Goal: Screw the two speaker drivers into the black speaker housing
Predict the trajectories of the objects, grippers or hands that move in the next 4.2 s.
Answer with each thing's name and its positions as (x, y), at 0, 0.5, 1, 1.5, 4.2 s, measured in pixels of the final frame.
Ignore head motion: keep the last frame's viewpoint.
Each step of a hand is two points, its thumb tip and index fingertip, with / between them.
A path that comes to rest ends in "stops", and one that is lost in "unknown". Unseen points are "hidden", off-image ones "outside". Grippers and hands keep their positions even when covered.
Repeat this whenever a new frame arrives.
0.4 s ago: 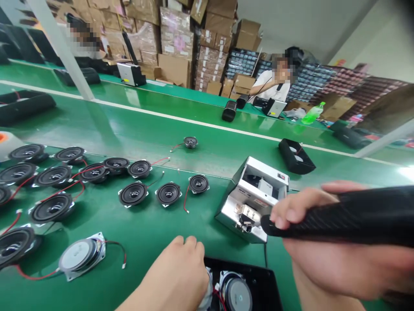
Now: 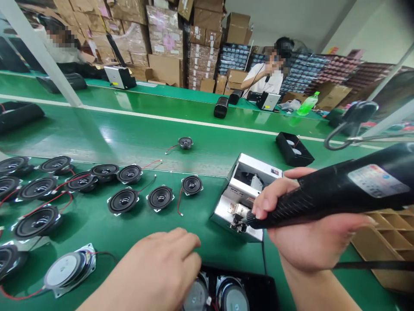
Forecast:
black electric screwdriver: (336, 190) (328, 226) (251, 261) (165, 300) (325, 183)
left hand: (187, 264)/(192, 273) (211, 196)/(222, 173) outside/(167, 256) outside/(173, 254) unknown
right hand: (392, 214)/(285, 176) outside/(282, 189) unknown

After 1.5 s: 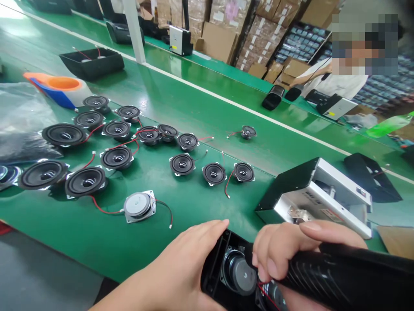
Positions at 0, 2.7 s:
black electric screwdriver: (343, 278) outside

